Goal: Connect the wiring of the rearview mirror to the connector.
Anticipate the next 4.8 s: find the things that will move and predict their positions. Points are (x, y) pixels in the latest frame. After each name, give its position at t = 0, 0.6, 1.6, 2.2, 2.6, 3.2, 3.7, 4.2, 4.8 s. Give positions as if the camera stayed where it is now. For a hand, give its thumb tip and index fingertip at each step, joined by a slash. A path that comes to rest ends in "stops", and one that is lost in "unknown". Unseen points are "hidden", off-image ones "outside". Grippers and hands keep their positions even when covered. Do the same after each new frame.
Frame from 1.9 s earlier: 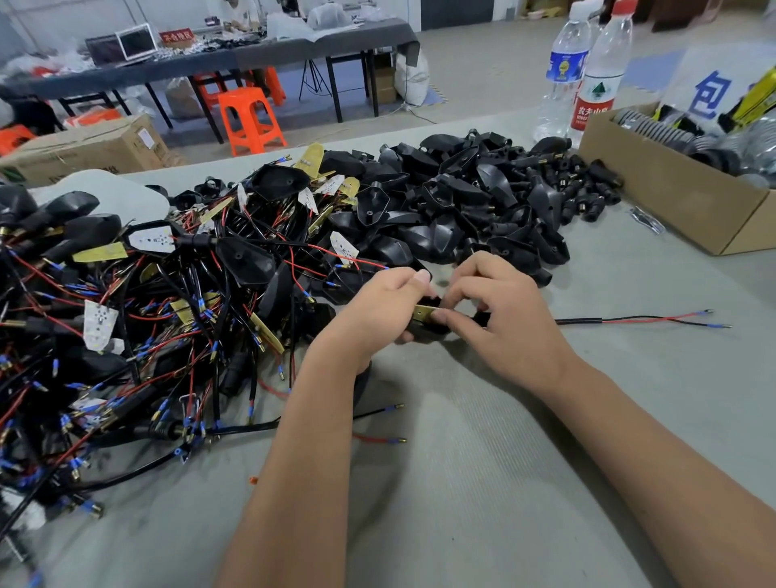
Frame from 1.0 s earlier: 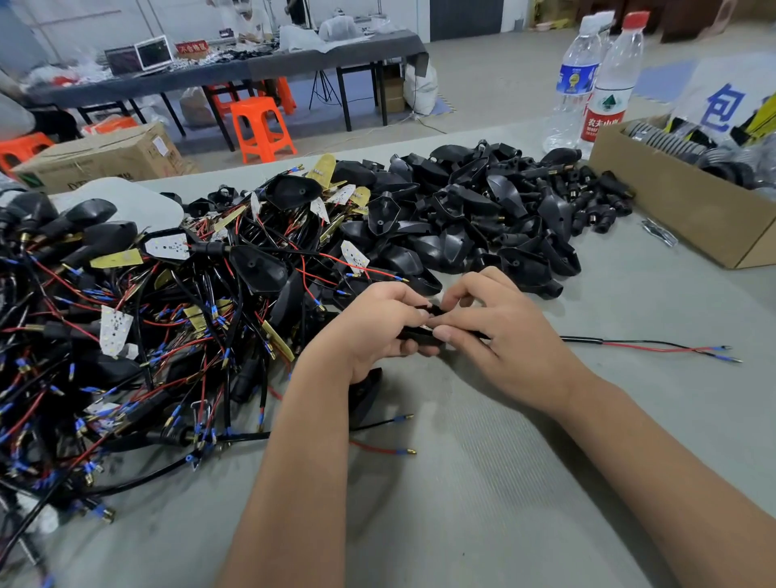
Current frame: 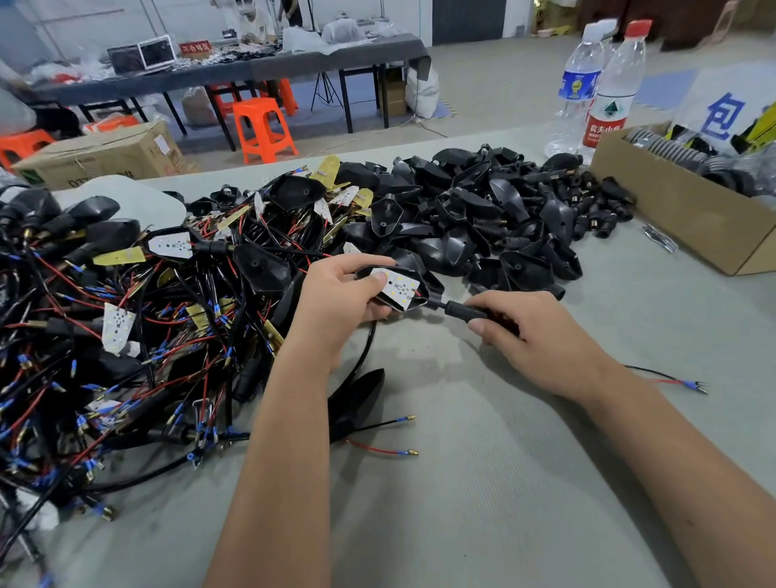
black housing assembly with white board and cable: (401, 291) (406, 285) (402, 292) (400, 287) (399, 288) (388, 284) (401, 286) (413, 289) (403, 286)
left hand: (377, 279)/(393, 266) (376, 271)/(392, 264) (370, 282)/(393, 281) (369, 282)/(390, 278) (367, 282)/(387, 279) (356, 279)/(373, 273) (368, 277)/(391, 274) (383, 278)/(406, 278) (394, 281)/(395, 276)
right hand: (471, 320)/(461, 317) (473, 308)/(461, 295) (472, 308)/(461, 287) (476, 300)/(460, 277) (482, 287)/(477, 319) (473, 294)/(469, 303) (479, 294)/(480, 307) (473, 297)/(474, 307) (472, 307)/(465, 304)

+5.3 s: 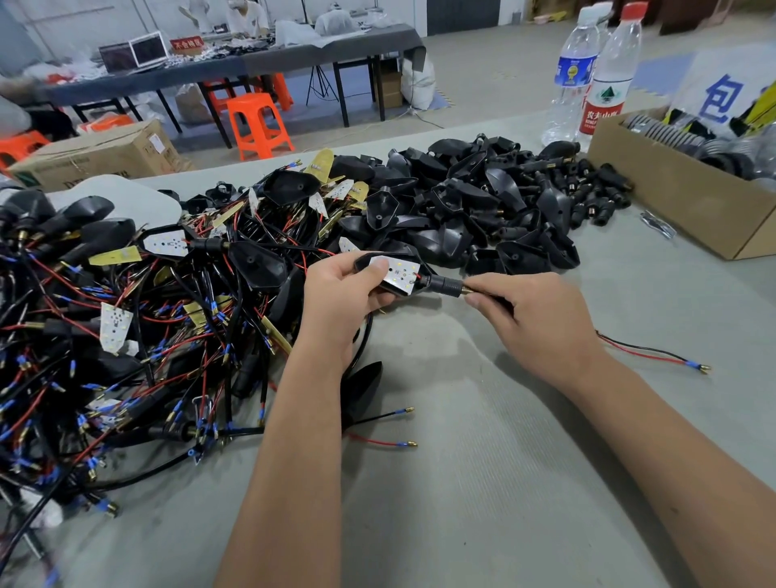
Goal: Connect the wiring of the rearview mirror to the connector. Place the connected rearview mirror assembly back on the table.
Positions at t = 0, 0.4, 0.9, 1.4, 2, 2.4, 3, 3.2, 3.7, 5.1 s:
black housing assembly with white board and cable: (401, 275) (402, 273) (401, 281) (395, 271) (360, 262) (317, 251) (353, 264) (384, 269) (403, 251) (44, 249)
left hand: (381, 265)/(395, 264) (379, 263)/(393, 265) (378, 272)/(391, 272) (378, 261)/(387, 259) (358, 266)/(360, 253) (315, 257)/(316, 247) (341, 260)/(349, 261) (368, 262)/(379, 269) (369, 227)/(404, 259) (118, 302)/(120, 281)
right hand: (471, 291)/(461, 287) (470, 293)/(467, 296) (465, 298)/(461, 299) (465, 297)/(466, 306) (467, 300)/(465, 300) (489, 296)/(493, 315) (458, 299)/(467, 261) (416, 320)/(428, 290) (427, 287)/(438, 311) (158, 250)/(155, 247)

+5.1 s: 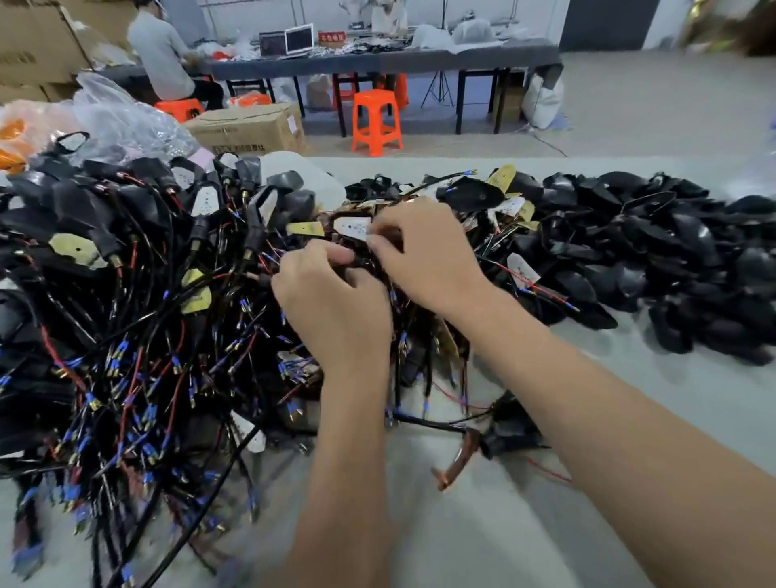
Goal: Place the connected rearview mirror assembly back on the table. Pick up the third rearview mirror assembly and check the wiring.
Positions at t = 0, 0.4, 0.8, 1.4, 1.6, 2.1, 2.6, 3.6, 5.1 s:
black plastic mirror housing: hidden hidden (618, 268) (506, 280) (549, 281) (682, 299) (527, 239) (445, 231) (391, 261)
black plastic mirror housing: (512, 424) (512, 424) (512, 424) (523, 413) (602, 337) hidden hidden hidden hidden
small copper-colored metal tool: (458, 459) (458, 459) (458, 459) (458, 459) (458, 459) (458, 459) (458, 459) (464, 458) (598, 413)
left hand: (342, 274)/(347, 256) (524, 267)/(532, 267) (546, 274)/(548, 265) (483, 285)/(475, 281) (524, 291)/(528, 272) (655, 299)/(668, 287) (521, 244)/(490, 226) (422, 244)/(425, 225) (362, 268)/(368, 251)
right hand: (375, 235)/(368, 231) (556, 293)/(576, 270) (630, 275)/(625, 273) (540, 386)/(553, 386) (633, 309)/(649, 326) (757, 287)/(751, 295) (579, 236)/(572, 241) (445, 430)/(460, 409) (405, 425)/(400, 377)

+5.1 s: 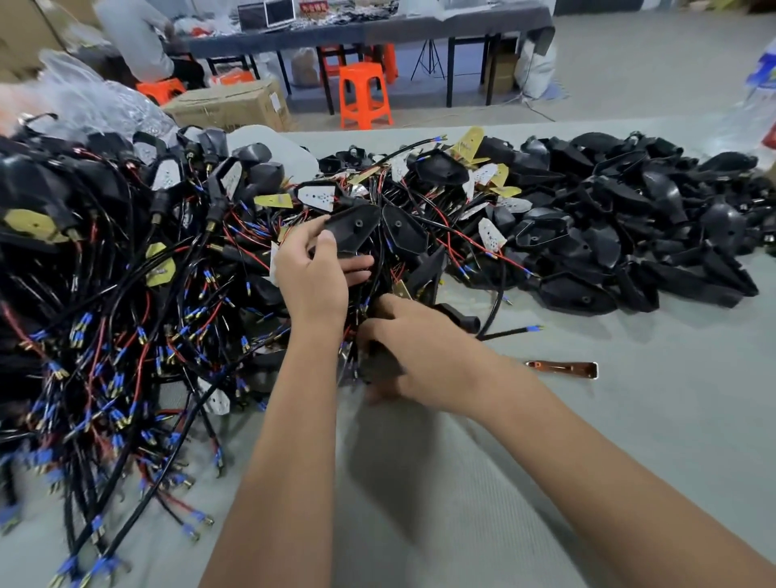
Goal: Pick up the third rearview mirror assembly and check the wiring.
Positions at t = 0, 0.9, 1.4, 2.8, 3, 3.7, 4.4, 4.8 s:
black plastic mirror housing: (352, 227) (337, 207) (340, 209) (309, 188) (339, 206) (455, 188) (587, 286) (573, 283)
white and yellow board with black cable: hidden hidden hidden hidden hidden (614, 230) (725, 270) (721, 284)
left hand: (321, 235)/(327, 217) (327, 229)/(318, 213) (328, 228)/(322, 214) (290, 216)/(286, 190) (320, 225)/(322, 210) (445, 217)/(442, 194) (547, 290)/(560, 267) (534, 286)/(541, 263)
right hand: (368, 385)/(363, 341) (425, 206)/(445, 224) (409, 221)/(416, 200) (375, 212)/(386, 200) (384, 224)/(394, 219) (628, 204)/(610, 232) (732, 248)/(673, 287) (688, 251)/(660, 293)

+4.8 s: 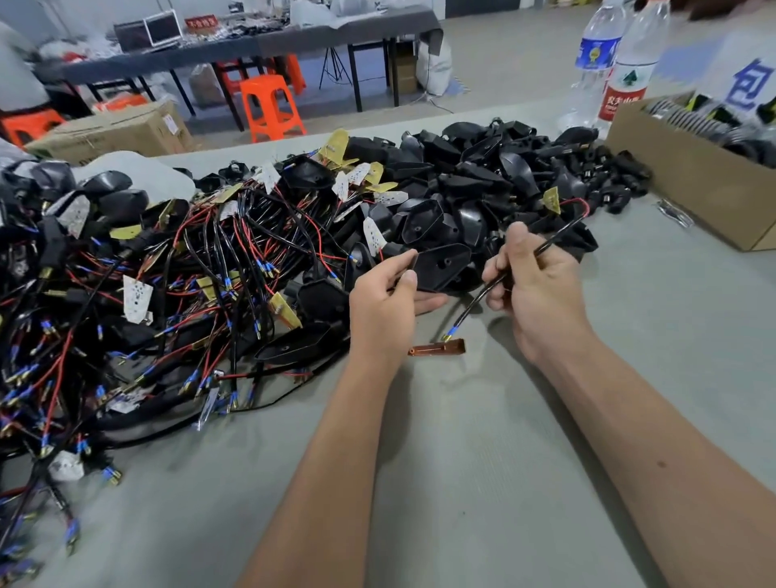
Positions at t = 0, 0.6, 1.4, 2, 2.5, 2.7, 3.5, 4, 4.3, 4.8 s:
black plastic mirror housing: (439, 267) (436, 267) (453, 270) (458, 261) (466, 262) (463, 262) (461, 243) (499, 245) (490, 255) (480, 254)
white and yellow board with black cable: (542, 247) (536, 241) (530, 238) (531, 240) (537, 245) (531, 244) (471, 239) (467, 280) (461, 313) (447, 313)
left hand: (403, 275)/(410, 252) (394, 275)/(410, 255) (416, 281)/(429, 250) (439, 282)/(428, 261) (449, 283)/(427, 268) (447, 284)/(426, 268) (450, 287)/(431, 290) (399, 327)/(395, 343) (459, 299)/(460, 312) (442, 297)/(453, 306)
right hand: (511, 221)/(500, 264) (489, 253)/(499, 244) (482, 249)/(492, 246) (490, 248)/(497, 247) (500, 247)/(508, 250) (485, 252)/(494, 257) (472, 242)/(458, 248) (505, 228)/(488, 242) (481, 247)/(463, 243) (480, 233)/(461, 257)

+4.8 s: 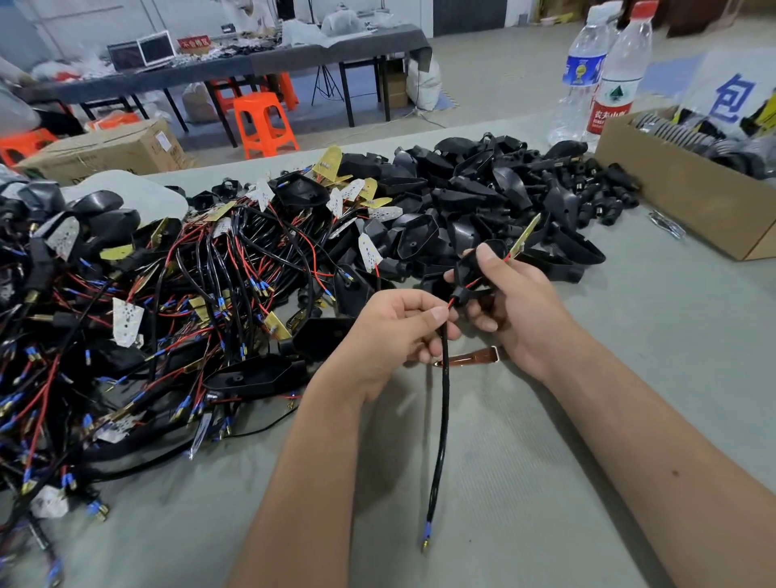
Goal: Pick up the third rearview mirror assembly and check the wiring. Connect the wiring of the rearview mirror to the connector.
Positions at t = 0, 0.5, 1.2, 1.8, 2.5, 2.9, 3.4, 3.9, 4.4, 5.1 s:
black plastic mirror housing: (477, 269) (454, 256) (468, 260) (433, 278) (435, 279) (426, 278) (367, 262) (313, 264) (295, 284) (289, 315)
white and yellow board with black cable: (445, 330) (442, 333) (453, 336) (430, 351) (429, 354) (433, 364) (418, 345) (409, 332) (432, 291) (429, 309)
small copper-colored metal tool: (469, 358) (469, 358) (469, 358) (469, 358) (469, 358) (469, 358) (469, 358) (446, 368) (458, 353) hidden
left hand: (439, 313)/(451, 322) (449, 293)/(436, 317) (455, 305)/(440, 317) (429, 284)/(432, 282) (417, 286)/(425, 281) (427, 279)/(433, 286) (362, 248)/(366, 253) (303, 251)/(306, 257) (285, 274)/(277, 271) (492, 291)/(492, 285)
right hand: (476, 249)/(457, 272) (467, 257)/(454, 299) (486, 255)/(466, 272) (458, 269)/(453, 278) (444, 283)/(444, 283) (431, 289)/(442, 294) (403, 312)/(419, 346) (444, 382)/(441, 368) (475, 288)/(488, 289) (537, 263)/(516, 271)

